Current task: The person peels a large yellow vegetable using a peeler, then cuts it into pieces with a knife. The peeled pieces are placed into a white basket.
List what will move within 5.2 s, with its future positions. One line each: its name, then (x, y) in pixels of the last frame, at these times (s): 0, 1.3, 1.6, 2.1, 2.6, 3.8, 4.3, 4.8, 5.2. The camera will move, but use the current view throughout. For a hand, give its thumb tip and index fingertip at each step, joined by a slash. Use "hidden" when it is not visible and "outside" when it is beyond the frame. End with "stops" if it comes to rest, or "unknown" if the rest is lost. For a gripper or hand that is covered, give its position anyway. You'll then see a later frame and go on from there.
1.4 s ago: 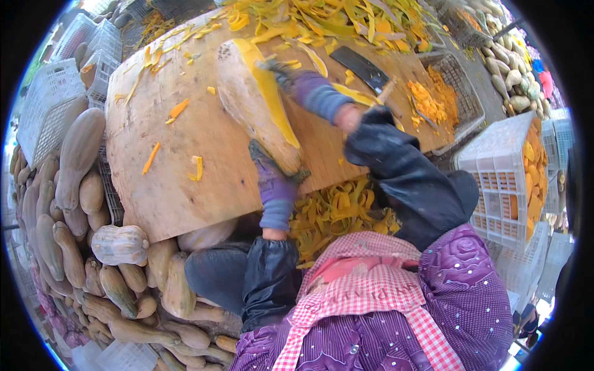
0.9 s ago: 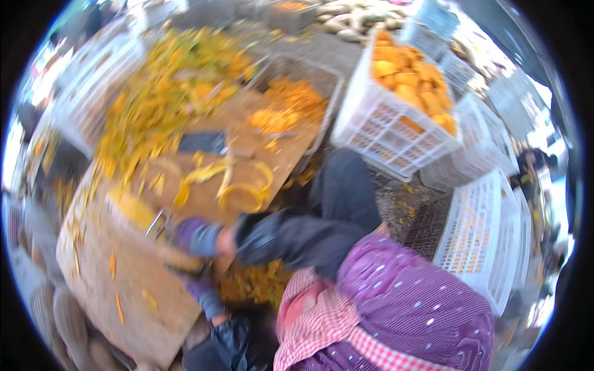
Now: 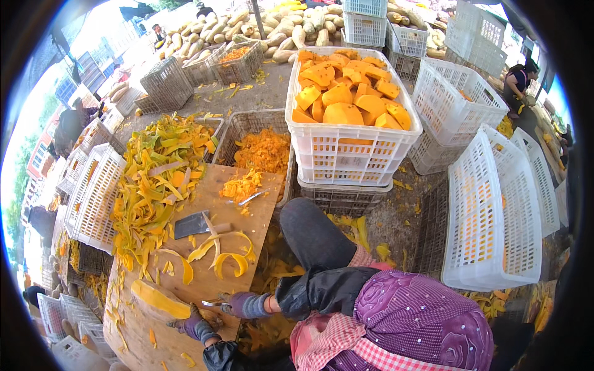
large long yellow squash: (163, 302) (161, 288) stops
metal Y-shaped peeler: (213, 304) (202, 283) stops
left hand: (193, 303)/(169, 323) (197, 319)/(164, 322) (196, 326)/(173, 332) (230, 223)/(228, 217) (289, 118)/(286, 140) (284, 121)/(280, 143) (282, 122)/(275, 144) (284, 121)/(283, 142) (286, 119)/(285, 140)
right hand: (220, 308)/(224, 301) (235, 305)/(234, 300) (230, 318)/(233, 319) (278, 264)/(273, 253) (314, 65)/(312, 53) (335, 59)/(335, 50) (368, 77)/(368, 68) (302, 79)/(299, 70) (303, 91)/(301, 81)

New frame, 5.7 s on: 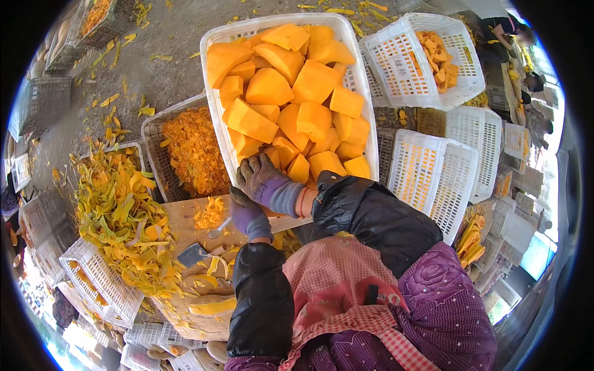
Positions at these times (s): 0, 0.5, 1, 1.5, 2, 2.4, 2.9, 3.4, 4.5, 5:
blocky yellow squash chunk: (259, 165) (260, 153) (268, 161) (257, 242) (251, 299) (258, 328) (285, 306) (277, 274) hidden hidden
left hand: (233, 187)/(240, 188) (237, 188)/(236, 189) (238, 188)/(238, 192) (232, 181)/(238, 180) (235, 288)/(247, 269) (238, 327)/(252, 297) (275, 312)/(282, 267) (259, 276)/(267, 233) (166, 351)/(164, 340) (241, 329)/(246, 318)
right hand: (249, 185)/(240, 172) (266, 158)/(250, 136) (270, 176)/(264, 142) (256, 179)/(244, 163) (255, 303)/(239, 280) (351, 178)/(367, 158) (357, 168)/(364, 145) (368, 180)/(362, 160) (173, 360)/(169, 353) (344, 243)/(350, 234)

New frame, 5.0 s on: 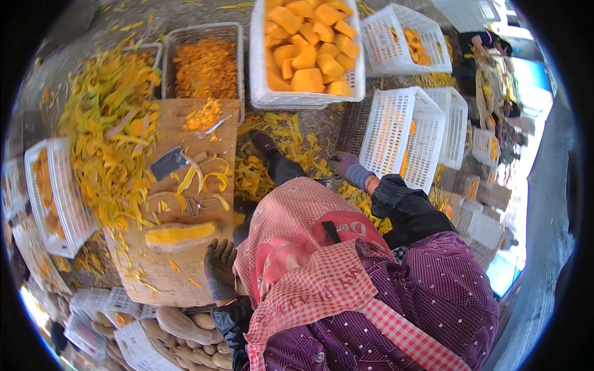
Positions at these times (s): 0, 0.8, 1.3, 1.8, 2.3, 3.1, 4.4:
metal Y-shaped peeler: (200, 206) (200, 206) (200, 206) (200, 206) (200, 206) (173, 220) (155, 241)
left hand: (207, 249)/(215, 240) (231, 229)/(230, 223) (299, 221)/(300, 218) (263, 203)/(263, 199) (222, 235)/(208, 239) (212, 222)/(196, 244) (209, 231)/(199, 244)
right hand: (329, 162)/(333, 160) (287, 138)/(285, 130) (285, 223)/(284, 221) (252, 209)/(247, 208) (212, 195)/(205, 195) (175, 213)/(166, 211) (160, 237)/(150, 236)

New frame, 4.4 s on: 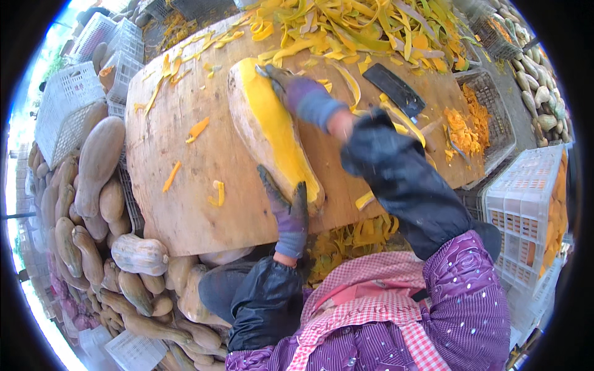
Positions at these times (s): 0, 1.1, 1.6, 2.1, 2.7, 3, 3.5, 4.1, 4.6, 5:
large long yellow squash: (272, 134) (272, 132) (272, 135) (274, 137) (253, 136) stops
metal Y-shaped peeler: (265, 71) (292, 132) (326, 203) (356, 222) (221, 66) (252, 80) (297, 121) (298, 144) (306, 169) (314, 211)
left hand: (302, 186)/(263, 170) (289, 181)/(263, 167) (289, 178)/(261, 165) (289, 172)/(253, 163) (305, 191)/(250, 174) (307, 191)/(252, 173) (284, 188)/(253, 172) (274, 185)/(253, 171) (274, 185)/(253, 171) (275, 183)/(245, 173)
right hand: (271, 85)/(265, 68) (305, 157)/(300, 134) (338, 227)/(329, 203) (361, 231)/(354, 212) (241, 74)/(235, 65) (279, 92)/(271, 76) (314, 143)/(311, 117) (318, 165)/(311, 134) (330, 184)/(317, 160) (337, 224)/(321, 200)

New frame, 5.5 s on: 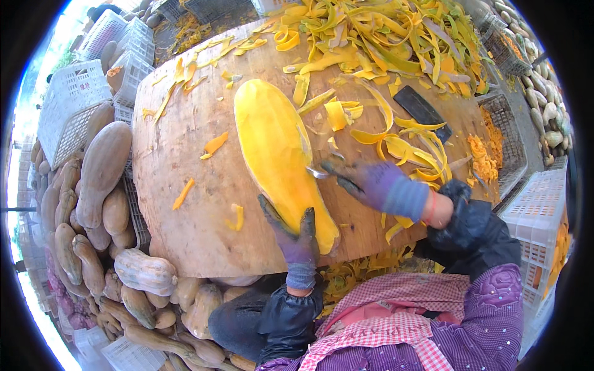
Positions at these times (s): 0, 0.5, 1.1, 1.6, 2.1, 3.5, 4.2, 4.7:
large long yellow squash: (280, 160) (280, 160) (279, 165) (281, 161) (280, 161) (270, 158) (258, 164) (257, 168)
metal Y-shaped peeler: (322, 171) (337, 201) (324, 144) (346, 212) (324, 153) (302, 158) (289, 141) (324, 150)
left hand: (308, 212)/(264, 199) (307, 211)/(266, 197) (298, 212)/(264, 196) (293, 212)/(265, 196) (290, 216)/(265, 200) (316, 219)/(268, 206) (301, 213)/(264, 200) (292, 216)/(266, 203)
right hand: (333, 171)/(316, 148) (357, 217)/(338, 195) (343, 167)/(331, 136) (372, 226)/(360, 205) (335, 153)/(319, 134) (313, 180)/(309, 161) (300, 155)/(296, 133) (345, 175)/(339, 148)

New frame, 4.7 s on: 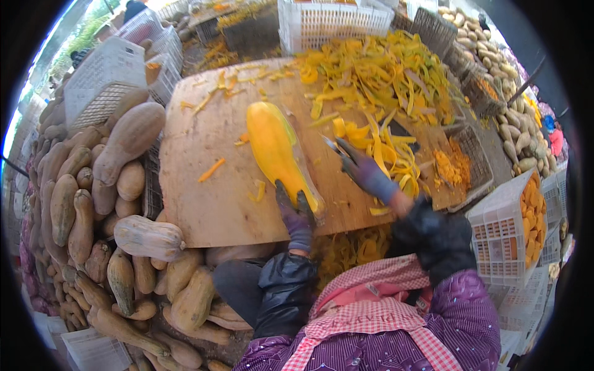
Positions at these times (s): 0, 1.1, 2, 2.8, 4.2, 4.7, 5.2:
metal Y-shaped peeler: (331, 145) (321, 196) (303, 147) (359, 182) (268, 114) (306, 154) (324, 193)
left hand: (302, 195)/(281, 186) (295, 195)/(278, 188) (291, 191)/(281, 182) (314, 184)/(275, 177) (328, 214)/(281, 199) (330, 216)/(282, 200) (334, 215)/(285, 199)
right hand: (345, 161)/(341, 145) (333, 217)/(322, 197) (313, 159)/(306, 143) (371, 201)/(368, 183) (282, 126)/(276, 114) (322, 171)/(312, 151) (337, 204)/(325, 191)

